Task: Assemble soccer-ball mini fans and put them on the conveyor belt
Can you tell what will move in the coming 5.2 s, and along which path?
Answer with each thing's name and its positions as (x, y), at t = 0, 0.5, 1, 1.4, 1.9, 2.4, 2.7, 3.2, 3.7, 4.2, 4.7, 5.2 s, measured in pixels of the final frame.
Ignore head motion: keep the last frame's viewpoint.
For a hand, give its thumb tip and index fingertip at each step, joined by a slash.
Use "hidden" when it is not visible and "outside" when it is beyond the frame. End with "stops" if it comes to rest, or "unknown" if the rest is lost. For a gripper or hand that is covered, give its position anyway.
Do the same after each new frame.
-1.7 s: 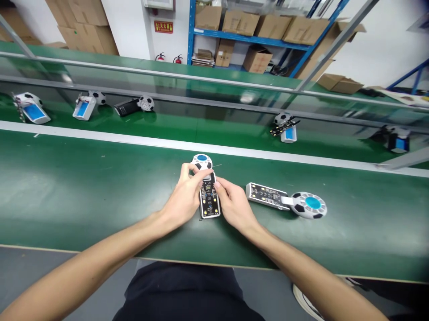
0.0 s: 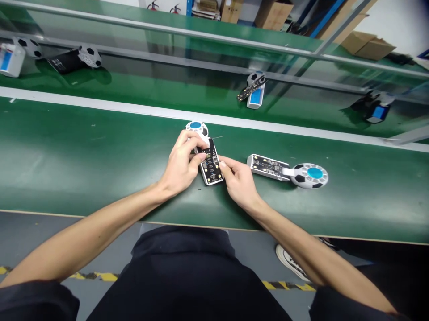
soccer-ball mini fan with white handle: (206, 154) (208, 145) (213, 133) (216, 134) (229, 133) (217, 143) (218, 143) (221, 144) (217, 145) (220, 143) (216, 108) (196, 89)
left hand: (203, 155)/(209, 150) (205, 146)/(208, 142) (214, 148)/(209, 138) (205, 137)/(203, 138) (209, 140)/(207, 140) (207, 128)/(206, 135) (206, 130)/(205, 136) (210, 133)/(203, 137) (207, 133)/(199, 133) (205, 133)/(203, 133) (206, 95)/(205, 99) (189, 73)/(183, 75)
right hand: (218, 162)/(208, 155) (216, 157)/(207, 146) (204, 155)/(206, 136) (197, 151)/(205, 137) (208, 156)/(206, 150) (209, 136)/(206, 133) (211, 135)/(206, 133) (214, 136)/(206, 140) (212, 136)/(204, 142) (216, 136)/(208, 140) (215, 108)/(218, 99) (228, 101)/(227, 90)

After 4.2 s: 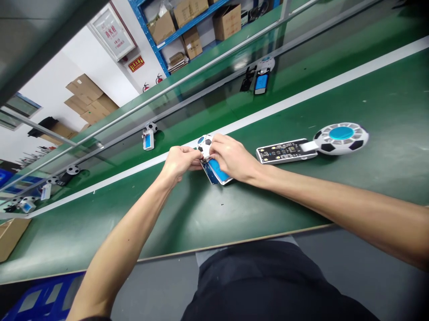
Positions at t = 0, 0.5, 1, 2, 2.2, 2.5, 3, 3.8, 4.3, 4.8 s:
soccer-ball mini fan with white handle: (212, 161) (201, 135) (186, 127) (132, 137) stops
soccer-ball mini fan with white handle: (310, 146) (310, 146) (310, 146) (210, 152) (214, 161) (230, 167) (225, 169) (227, 174) (227, 176) (222, 174)
left hand: (203, 157)/(202, 158) (192, 129)/(193, 132) (176, 121)/(174, 123) (222, 160)/(213, 156) (228, 170)/(217, 165) (225, 161)/(228, 167) (218, 160)/(219, 164) (218, 165)/(221, 170) (216, 167)/(222, 169) (213, 167)/(217, 168)
right hand: (213, 154)/(209, 160) (204, 133)/(204, 124) (210, 123)/(206, 116) (215, 140)/(194, 129) (200, 128)/(197, 131) (203, 140)/(201, 148) (214, 157)/(208, 160) (218, 159)/(216, 163) (221, 162)/(219, 165) (214, 161)/(213, 166)

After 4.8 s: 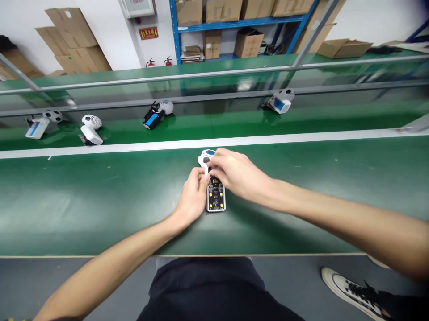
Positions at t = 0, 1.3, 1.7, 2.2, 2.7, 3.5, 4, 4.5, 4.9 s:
soccer-ball mini fan with white handle: (214, 182) (210, 181) (210, 180) (207, 179) (210, 177) (206, 169) (201, 173) (207, 172) (213, 162)
left hand: (210, 173)/(211, 175) (199, 172)/(205, 175) (205, 175)/(219, 167) (201, 176)/(211, 163) (204, 181)/(212, 174) (203, 172)/(206, 169) (202, 175)/(199, 171) unknown
right hand: (214, 167)/(210, 172) (206, 168)/(208, 169) (218, 176)/(216, 188) (213, 171)/(208, 179) (220, 193)/(213, 197) (214, 185)/(208, 184) (217, 177)/(205, 177) (213, 173)/(207, 175) (209, 174)/(207, 161)

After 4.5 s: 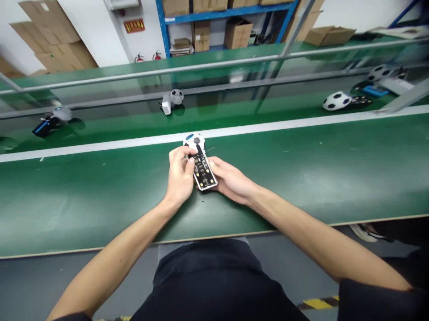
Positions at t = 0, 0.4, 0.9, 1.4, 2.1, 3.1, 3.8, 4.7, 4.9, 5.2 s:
soccer-ball mini fan with white handle: (200, 162) (204, 150) (209, 162) (213, 158) (211, 161) (212, 162) (177, 115) (139, 109) stops
soccer-ball mini fan with black handle: (346, 102) (346, 102) (346, 102) (346, 102) (346, 102) (346, 102) (346, 102) (194, 133) (203, 146) (212, 158)
right hand: (205, 162)/(201, 165) (201, 163)/(199, 152) (210, 165)/(211, 157) (210, 158)/(208, 163) (210, 159)/(206, 165) (213, 159)/(211, 154) (189, 109)/(185, 95) (201, 142)/(202, 126) (200, 122)/(199, 113) (199, 128)/(202, 137)

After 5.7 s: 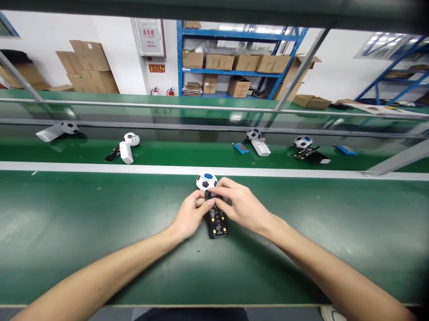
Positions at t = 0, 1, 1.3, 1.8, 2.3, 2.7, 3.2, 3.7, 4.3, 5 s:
soccer-ball mini fan with black handle: (213, 206) (213, 210) (210, 206) (210, 206) (213, 207) (210, 202) (209, 202) (206, 204) (212, 196) (211, 198)
left hand: (218, 198)/(212, 200) (210, 200)/(211, 205) (206, 200)/(205, 186) (204, 200)/(216, 191) (206, 206)/(212, 200) (203, 199)/(209, 198) (201, 199)/(207, 197) (200, 196)/(206, 196) (215, 199)/(211, 197) (205, 188)/(206, 191)
right hand: (216, 198)/(206, 198) (210, 195)/(212, 199) (213, 194)/(215, 194) (217, 200)/(207, 202) (217, 215)/(214, 219) (223, 199)/(215, 206) (218, 201)/(211, 205) (211, 204)/(204, 200) (212, 198)/(206, 192) (207, 197)/(205, 193)

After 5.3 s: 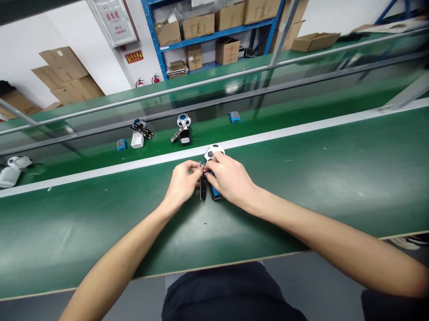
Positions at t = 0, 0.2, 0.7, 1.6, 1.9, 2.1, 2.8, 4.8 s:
soccer-ball mini fan with black handle: (212, 174) (213, 174) (211, 175) (211, 164) (214, 126) (215, 124) (185, 100) (185, 100)
left hand: (204, 169)/(204, 170) (207, 170)/(205, 170) (204, 170)/(203, 171) (201, 152)/(200, 155) (186, 152)/(188, 152) (184, 156)/(188, 156) (204, 165)/(205, 151) (184, 170)/(180, 184)
right hand: (209, 171)/(208, 172) (212, 170)/(208, 173) (210, 171)/(208, 174) (214, 160)/(213, 144) (215, 123)/(217, 116) (217, 123)/(219, 117) (209, 152)/(182, 146) (275, 122)/(255, 151)

